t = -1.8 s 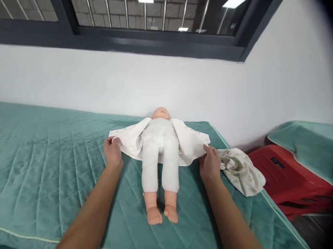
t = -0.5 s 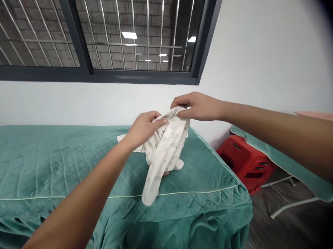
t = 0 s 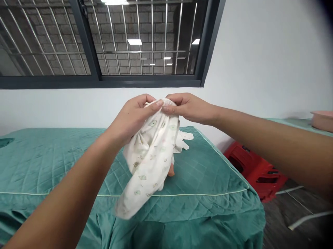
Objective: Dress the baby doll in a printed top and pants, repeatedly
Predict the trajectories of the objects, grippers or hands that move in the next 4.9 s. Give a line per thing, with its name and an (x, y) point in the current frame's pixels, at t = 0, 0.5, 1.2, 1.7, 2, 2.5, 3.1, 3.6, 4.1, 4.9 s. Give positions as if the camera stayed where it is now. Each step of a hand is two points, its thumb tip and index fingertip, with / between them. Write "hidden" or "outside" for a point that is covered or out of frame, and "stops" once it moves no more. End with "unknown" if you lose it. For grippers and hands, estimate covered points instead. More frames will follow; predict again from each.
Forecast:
white printed baby pants: (151, 152) (161, 145) (160, 160) (164, 165) (165, 166) (175, 174) (165, 180) (167, 176) (167, 163) (164, 158)
left hand: (167, 105)/(163, 110) (158, 114)/(164, 119) (160, 134)/(162, 134) (172, 140)/(173, 140) (168, 148)/(170, 146) (176, 161)/(178, 160) (169, 168)/(169, 168) (174, 160)/(175, 160) (171, 144)/(171, 144) (165, 138)/(163, 139)
right hand: (163, 109)/(163, 112) (165, 121)/(164, 125) (163, 143)/(161, 149) (166, 135)/(164, 139) (167, 149)/(163, 152) (180, 147)/(173, 150) (174, 171)/(170, 170) (179, 163)/(174, 160) (178, 148)/(176, 146) (174, 141)/(172, 144)

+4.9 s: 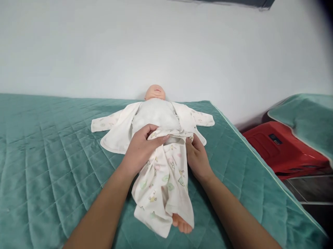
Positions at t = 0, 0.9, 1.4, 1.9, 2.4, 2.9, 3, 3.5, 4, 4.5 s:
white printed baby pants: (164, 178) (161, 175) (159, 180) (162, 176) (158, 175) (161, 178) (161, 178) (160, 177) (162, 173) (161, 174)
left hand: (170, 134)/(165, 134) (150, 126)/(154, 133) (145, 123)/(154, 133) (163, 145)/(168, 138) (147, 125)/(157, 126) (163, 152)/(166, 140) (160, 148)/(165, 137) (151, 130)/(159, 128) (158, 145)/(164, 137) (151, 132)/(159, 134)
right hand: (185, 136)/(180, 138) (181, 131)/(181, 129) (144, 140)/(149, 137) (170, 121)/(169, 125) (159, 136)/(152, 132) (165, 122)/(154, 122) (164, 124)/(153, 124) (157, 155)/(148, 144) (157, 135)/(150, 130) (161, 164)/(148, 148)

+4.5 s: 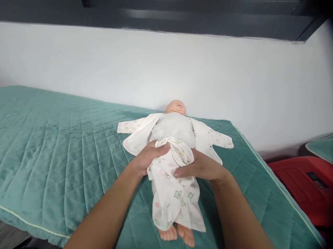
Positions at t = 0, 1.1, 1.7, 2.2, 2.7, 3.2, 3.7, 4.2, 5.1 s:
white printed baby pants: (174, 184) (184, 210) (186, 222) (177, 227) (173, 214) (180, 213) (174, 203) (178, 215) (186, 240)
left hand: (172, 144)/(177, 146) (179, 209)/(178, 189) outside/(166, 227) (154, 248)/(148, 234) (140, 204)/(140, 213) (148, 201)/(147, 207) (147, 159)/(146, 157) (149, 191)/(149, 198) outside
right hand: (175, 174)/(165, 157) (169, 174)/(168, 169) (177, 183)/(169, 178) (170, 193)/(170, 186) (162, 191)/(169, 183) (167, 188)/(169, 181) (169, 187)/(165, 176) (166, 190)/(170, 183) (172, 208)/(176, 190)

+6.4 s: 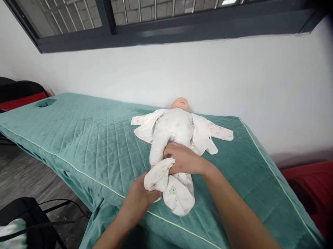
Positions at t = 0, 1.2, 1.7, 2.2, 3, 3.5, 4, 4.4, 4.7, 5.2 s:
white printed baby pants: (172, 187) (163, 191) (162, 186) (161, 187) (159, 179) (162, 172) (161, 167) (161, 168) (161, 167) (165, 160)
left hand: (158, 191)/(158, 182) (154, 184)/(159, 173) (145, 172)/(145, 170) (147, 166)/(147, 164) (149, 148)/(149, 149) (152, 140)/(152, 142) (153, 137)/(154, 137) (153, 138)/(154, 137) (152, 137)/(154, 137) (154, 131)/(157, 128)
right hand: (165, 172)/(168, 162) (162, 188)/(161, 167) (160, 173)/(165, 168) (161, 179)/(165, 169) (164, 156)/(167, 158) (167, 148)/(171, 150) (164, 148)/(168, 148) (160, 157)/(160, 145) (163, 151)/(163, 148) (169, 143)/(169, 143)

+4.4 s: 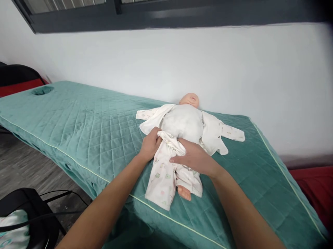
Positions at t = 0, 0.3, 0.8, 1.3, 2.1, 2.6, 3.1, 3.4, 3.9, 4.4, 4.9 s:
white printed baby pants: (171, 168) (171, 167) (174, 159) (175, 157) (179, 159) (180, 159) (178, 161) (176, 163) (175, 162) (177, 155) (178, 154)
left hand: (161, 135)/(163, 135) (161, 135)/(162, 134) (162, 128)/(165, 125) (163, 124)/(165, 121) (160, 176)/(163, 166) (163, 184)/(165, 181) (163, 140)/(166, 139) (195, 136)/(188, 137) (186, 141)/(188, 142) (184, 120)/(187, 122) (180, 117)/(178, 117)
right hand: (171, 157)/(170, 144) (174, 151)/(174, 147) (179, 142)/(179, 142) (178, 139)/(180, 137) (197, 134)/(193, 134) (200, 136)/(200, 135) (195, 150)/(194, 150) (194, 150)/(196, 151) (188, 146)/(190, 147) (200, 136)/(204, 144) (200, 119)/(202, 126)

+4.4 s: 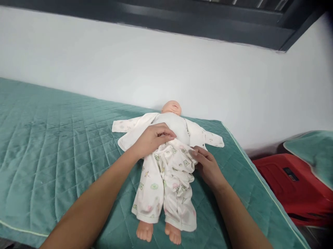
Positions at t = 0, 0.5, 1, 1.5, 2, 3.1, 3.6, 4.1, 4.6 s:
left hand: (172, 136)/(175, 138) (166, 131)/(164, 131) (156, 139)/(150, 140) (146, 148)/(149, 142) (146, 142)/(148, 139) (152, 138)/(153, 138) unknown
right hand: (189, 152)/(193, 159) (187, 132)/(188, 139) (186, 139)/(187, 145) (186, 154)/(188, 150) (188, 146)/(189, 146) (189, 145)/(187, 140) (188, 145)/(189, 143) (188, 152)/(191, 145) (187, 152)/(188, 150)

